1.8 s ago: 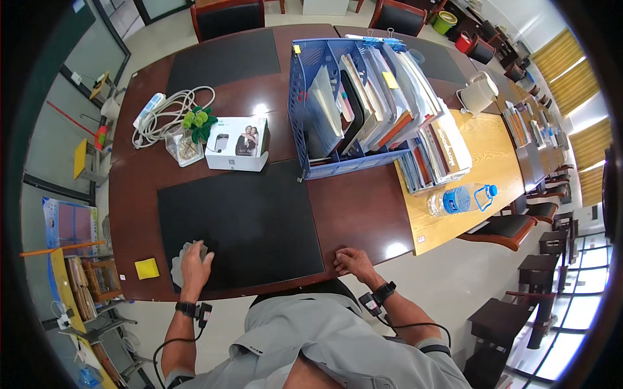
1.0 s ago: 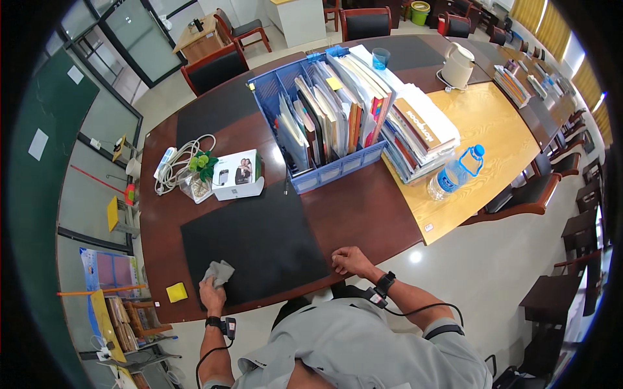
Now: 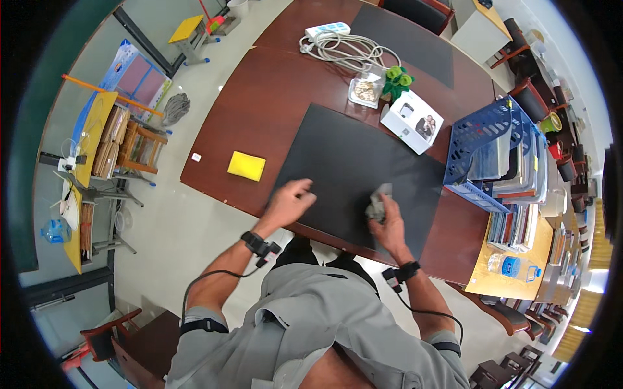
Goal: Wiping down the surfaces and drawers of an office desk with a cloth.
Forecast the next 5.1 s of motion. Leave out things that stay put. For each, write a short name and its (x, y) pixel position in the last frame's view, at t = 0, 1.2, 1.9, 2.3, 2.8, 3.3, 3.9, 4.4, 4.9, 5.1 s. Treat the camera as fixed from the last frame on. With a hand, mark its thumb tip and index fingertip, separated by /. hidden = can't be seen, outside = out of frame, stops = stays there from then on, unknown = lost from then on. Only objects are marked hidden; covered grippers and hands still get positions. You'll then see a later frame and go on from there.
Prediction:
gray cleaning cloth: (378, 202) (385, 207) (288, 115) (222, 181) (272, 85) (280, 146) (282, 245) (250, 302) (240, 322) (240, 329)
yellow sponge: (246, 166) (213, 163) (178, 210) (178, 230) (178, 240) (181, 177) (221, 152) (253, 127) (243, 148) (245, 142)
left hand: (313, 194)/(308, 179) (225, 169)/(210, 154) (189, 219)/(180, 206) (188, 232)/(180, 225) (187, 244)/(180, 235) (189, 184)/(185, 168) (227, 160)/(233, 140) (262, 134)/(264, 116) (238, 155)/(251, 131) (241, 149)/(254, 125)
right hand: (373, 218)/(383, 191) (379, 222)/(388, 199) (288, 124)/(287, 103) (225, 198)/(210, 186) (274, 92)/(273, 76) (278, 162)/(274, 141) (277, 251)/(289, 242) (245, 300)/(258, 297) (238, 320)/(246, 318) (239, 328)/(246, 325)

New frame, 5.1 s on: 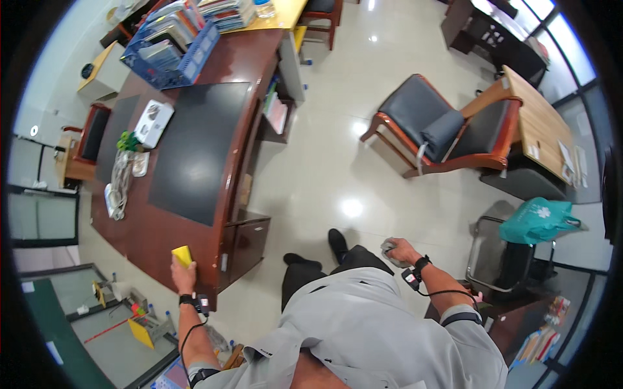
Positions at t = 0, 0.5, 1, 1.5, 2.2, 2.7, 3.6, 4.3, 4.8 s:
gray cleaning cloth: (390, 251) (399, 249) (369, 229) (325, 247) (283, 190) (260, 148) (254, 125) (227, 220) (234, 172)
left hand: (193, 262)/(172, 251) (203, 257)/(187, 250) (219, 282)/(202, 275) (223, 284)/(205, 277) (226, 257)/(204, 257) (222, 264)/(199, 263) (210, 272)/(195, 266) (204, 279)/(194, 273) (203, 265)/(195, 263)
right hand: (387, 252)/(385, 244) (394, 249)/(391, 239) (364, 231)/(358, 223) (319, 247)/(312, 238) (273, 185)/(273, 181) (251, 137)/(257, 128) (249, 122)/(248, 112) (239, 227)/(229, 231) (245, 172)/(231, 173)

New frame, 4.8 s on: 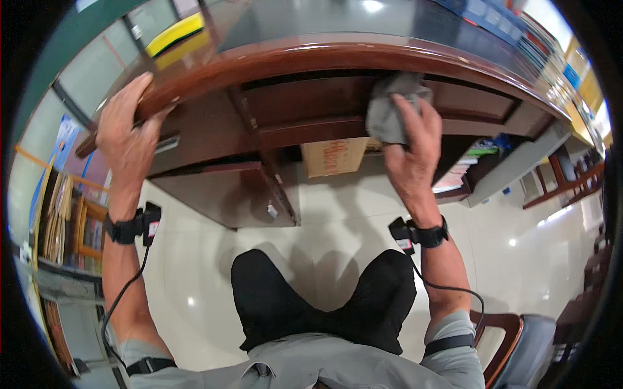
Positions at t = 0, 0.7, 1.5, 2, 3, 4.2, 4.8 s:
gray cleaning cloth: (394, 109) (309, 75) (139, 161) (243, 123) (170, 160) (173, 193) (241, 230)
left hand: (159, 103)/(151, 71) (164, 130)/(139, 104) (152, 177)/(124, 152) (238, 146)/(240, 110) (171, 172)/(151, 154) (163, 186)/(159, 183) (225, 224)/(231, 224)
right hand: (398, 137)/(393, 96) (307, 103)/(291, 63) (289, 125)/(282, 65) (376, 51)/(380, 30) (385, 51)/(385, 31) (419, 48)/(412, 28) (430, 48)/(422, 26)

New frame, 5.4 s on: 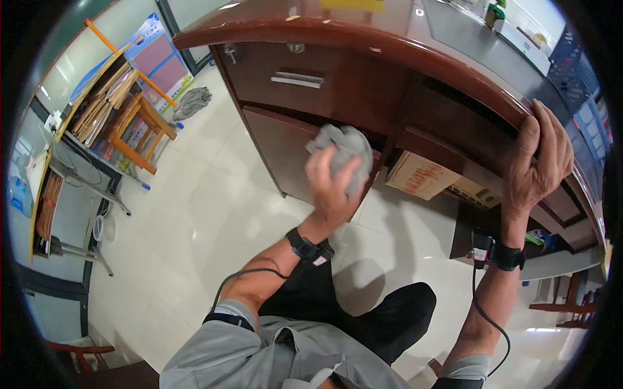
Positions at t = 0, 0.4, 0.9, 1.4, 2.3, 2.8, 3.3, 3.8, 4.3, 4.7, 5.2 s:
gray cleaning cloth: (343, 156) (351, 169) (296, 193) (332, 209) (342, 166) (370, 210) (376, 206) (371, 157) (342, 202) (334, 198) (461, 219)
left hand: (360, 174)/(354, 154) (349, 187)/(358, 171) (295, 183)/(287, 181) (324, 198)/(336, 197) (345, 179)/(341, 158) (362, 222)/(370, 204) (382, 204)/(381, 187) (367, 84)/(382, 54) (403, 55)/(421, 17) (365, 29)/(385, 1) (370, 29)/outside
right hand: (528, 114)/(533, 99) (528, 117)/(535, 101) (536, 121)/(538, 101) (532, 117)/(534, 98) (528, 108)/(538, 103) (524, 126)/(538, 117) (353, 226)/(386, 191) (375, 168)/(399, 144) (345, 200)/(347, 198) (336, 206)/(338, 198) (457, 226)/(462, 214)

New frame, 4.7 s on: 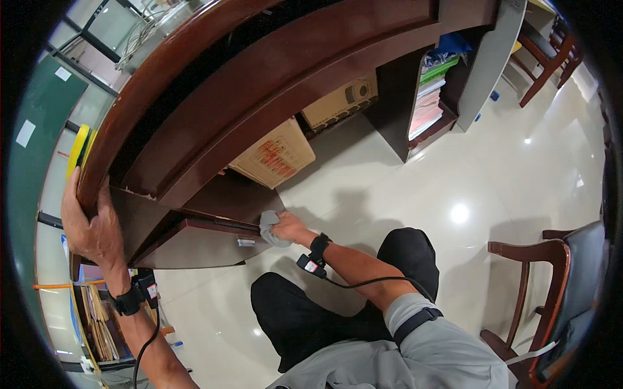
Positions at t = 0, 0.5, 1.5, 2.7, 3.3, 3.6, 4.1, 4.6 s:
gray cleaning cloth: (272, 228) (352, 144) (410, 152) (410, 164) (441, 77) (485, 49) (456, 18) (492, 30)
left hand: (96, 178)/(75, 165) (98, 172)/(78, 156) (97, 188)/(79, 166) (95, 201)/(78, 170) (141, 118)/(125, 72) (144, 108)/(133, 62) (144, 110)/(130, 68) (137, 108)/(125, 70)
right hand: (278, 232)/(275, 224) (354, 153)/(348, 138) (413, 140)/(411, 138) (414, 161)/(415, 160) (450, 87)/(453, 58) (499, 53)/(506, 37) (457, 35)/(461, 12) (493, 34)/(494, 27)

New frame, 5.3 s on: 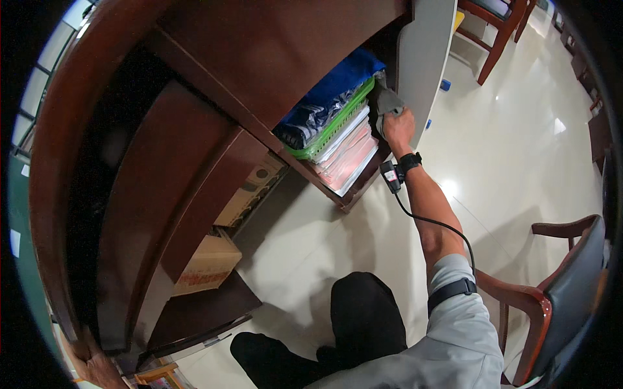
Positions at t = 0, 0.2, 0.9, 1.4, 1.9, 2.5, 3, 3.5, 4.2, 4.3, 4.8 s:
gray cleaning cloth: (388, 105) (386, 124) (345, 190) (317, 181) (329, 195) (312, 132) (315, 172) (233, 226) (146, 298) (140, 325) (144, 336)
left hand: (76, 332)/(59, 319) (75, 342)/(60, 332) (68, 330)/(54, 323) (67, 324)/(53, 318) (70, 325)/(56, 315) (79, 319)/(61, 309) (82, 318)/(61, 309) (80, 314)/(57, 307) (87, 342)/(71, 339) (88, 346)/(71, 341) (90, 348)/(72, 342)
right hand: (389, 109)/(401, 104) (388, 130)/(398, 126) (349, 204)/(347, 194) (325, 195)/(316, 164) (333, 205)/(326, 190) (319, 138)/(316, 103) (309, 169)/(310, 144) (251, 239)/(228, 193) (182, 315)/(139, 312) (172, 339)/(131, 338) (178, 347)/(158, 350)

